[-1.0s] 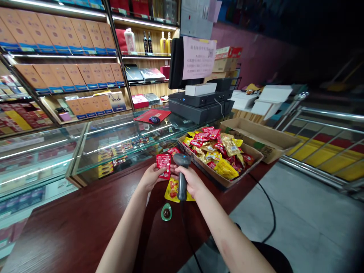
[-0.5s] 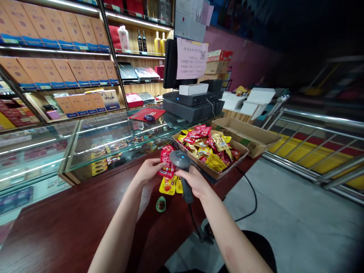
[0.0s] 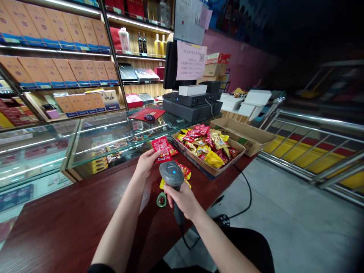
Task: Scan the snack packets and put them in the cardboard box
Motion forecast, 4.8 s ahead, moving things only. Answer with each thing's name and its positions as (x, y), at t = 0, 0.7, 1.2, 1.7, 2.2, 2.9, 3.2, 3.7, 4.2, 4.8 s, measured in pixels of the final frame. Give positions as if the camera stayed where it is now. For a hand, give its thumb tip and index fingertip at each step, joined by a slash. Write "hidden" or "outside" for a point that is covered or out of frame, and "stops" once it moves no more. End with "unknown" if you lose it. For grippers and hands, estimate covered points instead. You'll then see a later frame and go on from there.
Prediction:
gray handheld barcode scanner: (173, 184) (172, 184) (171, 182) (172, 181) (201, 150) (242, 125) (248, 127) (223, 129) (186, 175) (174, 177)
red snack packet: (162, 149) (163, 149) (163, 148) (162, 149) (184, 147) (231, 122) (211, 138) stops
left hand: (162, 151)/(162, 148) (162, 151)/(163, 149) (162, 151)/(163, 148) (162, 151)/(162, 149) (187, 147)/(184, 146) (230, 117)/(227, 121) (232, 117)/(229, 121) (187, 128)/(185, 131) (162, 164)/(163, 164) (166, 171)/(165, 168)
right hand: (163, 186)/(167, 193) (161, 185)/(167, 192) (161, 184)/(166, 189) (163, 182)/(163, 182) (192, 149)/(193, 148) (232, 121)/(235, 121) (238, 123)/(243, 122) (212, 127)/(212, 124) (178, 172)/(178, 170) (167, 174)/(167, 171)

